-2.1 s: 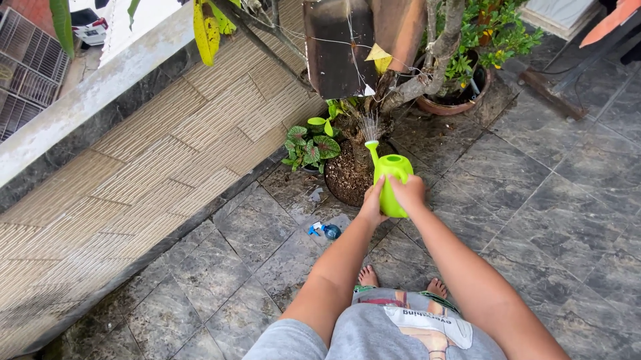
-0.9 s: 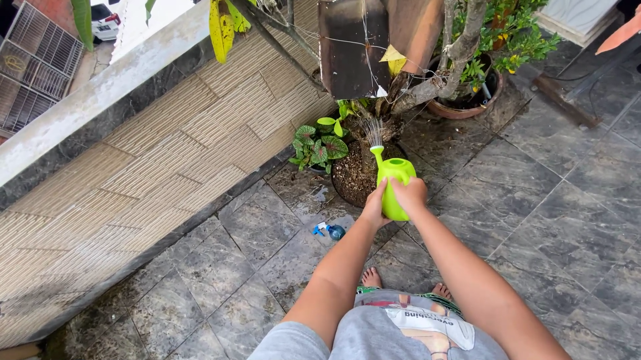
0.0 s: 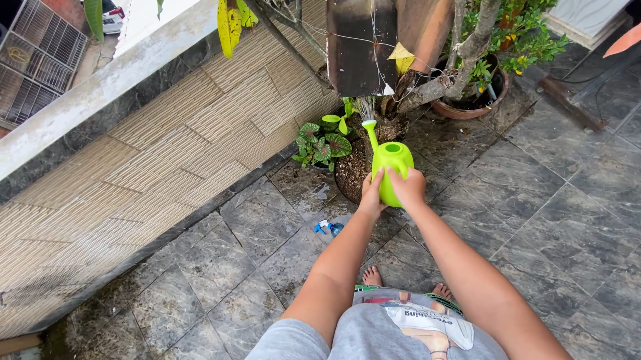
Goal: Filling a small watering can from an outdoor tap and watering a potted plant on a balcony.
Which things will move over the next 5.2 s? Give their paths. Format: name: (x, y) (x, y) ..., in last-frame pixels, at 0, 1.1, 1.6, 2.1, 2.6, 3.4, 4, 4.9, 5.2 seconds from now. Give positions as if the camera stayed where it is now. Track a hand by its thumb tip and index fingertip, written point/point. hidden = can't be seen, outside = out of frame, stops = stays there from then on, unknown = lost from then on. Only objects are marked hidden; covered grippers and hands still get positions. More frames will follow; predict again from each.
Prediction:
small lime-green watering can: (393, 172) (383, 179) (406, 173) (416, 150) (411, 175) (411, 173) (393, 201) (396, 207) (399, 220)
left hand: (384, 164)/(372, 172) (375, 169)/(374, 177) (399, 162)/(389, 171) (408, 142)/(393, 150) (407, 163)/(394, 173) (407, 161)/(400, 170) (385, 192)/(386, 202) (390, 197)/(388, 206) (393, 209)/(387, 219)
right hand: (392, 167)/(395, 181) (381, 173)/(386, 184) (403, 168)/(408, 179) (414, 146)/(419, 161) (409, 166)/(414, 177) (408, 163)/(415, 175) (389, 193)/(396, 200) (391, 200)/(399, 208) (394, 212)/(403, 219)

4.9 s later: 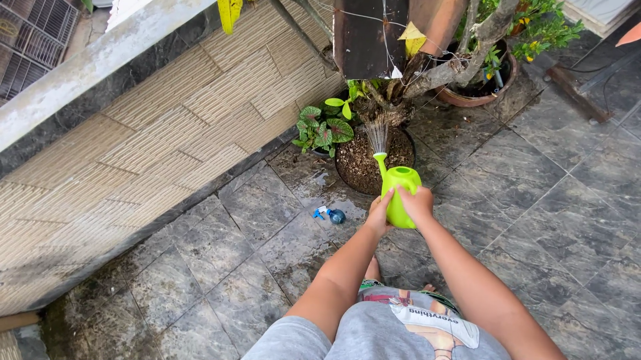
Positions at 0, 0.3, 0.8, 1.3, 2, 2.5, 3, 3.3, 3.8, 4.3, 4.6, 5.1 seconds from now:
small lime-green watering can: (402, 195) (404, 208) (429, 236) (471, 260) (475, 264) (442, 264) (442, 258) (460, 251) (449, 253) (426, 253) (440, 248) (464, 246)
left hand: (397, 184)/(394, 193) (400, 197)/(392, 206) (426, 228)/(414, 236) (470, 252)/(456, 258) (477, 254)/(455, 259) (438, 258)/(424, 262) (440, 253)/(423, 258) (461, 246)/(442, 250) (449, 247)/(434, 252) (425, 249)/(410, 254) (440, 244)/(423, 249) (468, 242)/(447, 246)
right hand: (397, 188)/(405, 195) (400, 200)/(408, 207) (424, 228)/(433, 234) (466, 252)/(473, 257) (469, 256)/(477, 261) (435, 258)/(444, 260) (435, 251)/(443, 254) (453, 242)/(461, 247) (441, 244)/(450, 248) (420, 244)/(427, 247) (434, 239)/(442, 243) (456, 235)/(465, 240)

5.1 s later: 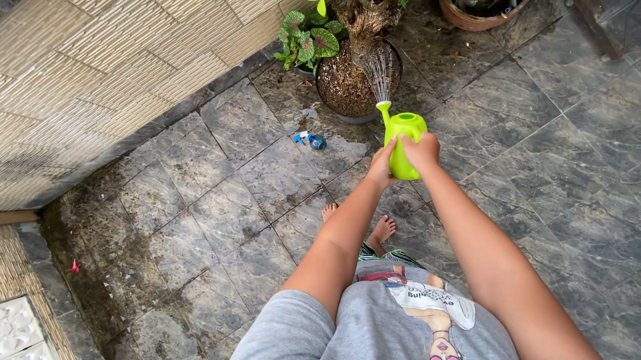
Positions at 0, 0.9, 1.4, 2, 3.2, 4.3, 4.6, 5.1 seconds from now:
small lime-green watering can: (406, 144) (332, 134) (241, 112) (203, 86) (190, 2) (175, 19) (170, 12) (163, 20)
left hand: (401, 131)/(389, 145) (320, 130)/(314, 136) (226, 109)/(226, 109) (184, 83)/(191, 87) outside/(192, 1) outside/(193, 26) outside/(183, 22) outside/(178, 28)
right hand: (402, 136)/(411, 143) (333, 134)/(343, 143) (241, 117)/(254, 129) (201, 91)/(215, 103) (185, 1)/(187, 20) (174, 5)/(166, 21) outside/(166, 16) (162, 10)/(162, 26)

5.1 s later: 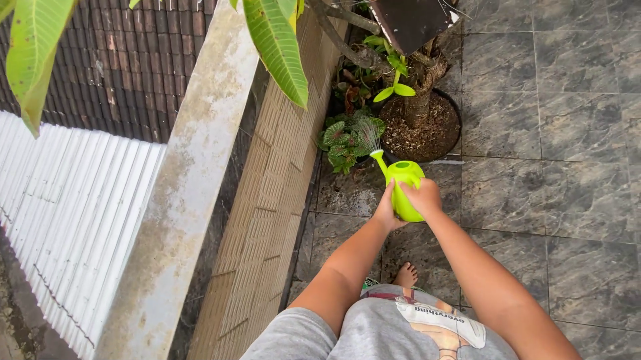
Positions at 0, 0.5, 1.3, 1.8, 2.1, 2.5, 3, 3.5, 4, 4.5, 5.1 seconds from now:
small lime-green watering can: (405, 189) (402, 205) (429, 208) (426, 219) (418, 225) (424, 216) (418, 206) (410, 199) stops
left hand: (397, 172)/(399, 189) (389, 192)/(393, 207) (420, 192)/(419, 208) (417, 202)/(416, 219) (408, 210)/(410, 226) (414, 202)/(408, 214) (409, 190)/(401, 201) (398, 191)/(386, 200) stops
right hand: (400, 182)/(412, 194) (395, 199)/(407, 209) (425, 202)/(437, 214) (420, 213)/(432, 223) (411, 221)/(425, 229) (420, 211)/(431, 224) (417, 200)/(430, 216) (409, 199)/(422, 214) (405, 198)/(418, 211) stops

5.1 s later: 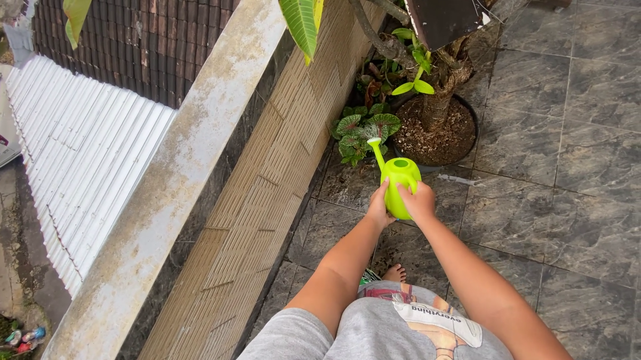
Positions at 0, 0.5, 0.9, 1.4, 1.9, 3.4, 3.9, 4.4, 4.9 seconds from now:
small lime-green watering can: (401, 186) (401, 178) (397, 185) (402, 185) (423, 186) (420, 192) (400, 196) (422, 199) (410, 200)
left hand: (390, 173)/(383, 186) (390, 163)/(390, 179) (386, 171)/(385, 187) (392, 173)/(390, 189) (414, 172)/(410, 188) (412, 175)/(411, 195) (384, 177)/(397, 195) (410, 183)/(413, 200) (396, 184)/(403, 202)
right hand: (400, 181)/(409, 195) (398, 174)/(406, 184) (395, 178)/(404, 189) (400, 178)/(410, 193) (421, 180)/(428, 191) (417, 186)/(425, 195) (396, 189)/(404, 199) (417, 191)/(427, 200) (405, 193)/(414, 202)

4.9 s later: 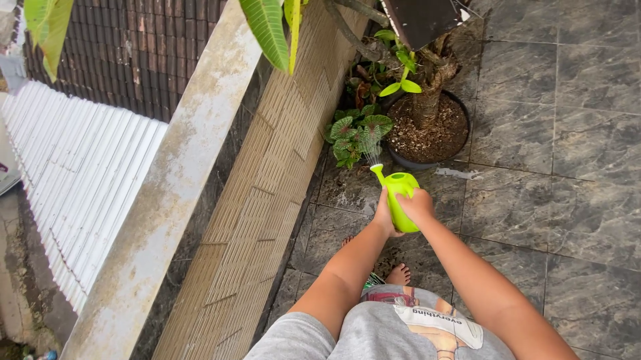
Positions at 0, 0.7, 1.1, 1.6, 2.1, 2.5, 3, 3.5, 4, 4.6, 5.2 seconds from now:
small lime-green watering can: (403, 200) (400, 196) (410, 192) (391, 184) (405, 186) (400, 183) (395, 183) (413, 182) (393, 182) (403, 183) (395, 180)
left hand: (387, 185)/(396, 202) (384, 182)/(396, 198) (395, 178)/(400, 193) (372, 172)/(383, 185) (389, 177)/(399, 193) (384, 177)/(394, 194) (380, 176)/(389, 194) (399, 180)/(399, 192) (379, 180)/(381, 192) (389, 180)/(393, 193) (381, 177)/(383, 190)
right hand: (397, 194)/(407, 202) (394, 191)/(405, 198) (405, 185)/(415, 196) (391, 183)/(403, 197) (400, 180)/(412, 193) (394, 177)/(405, 187) (388, 176)/(400, 185) (408, 176)/(419, 185) (390, 175)/(399, 185) (400, 177)/(409, 186) (392, 174)/(401, 182)

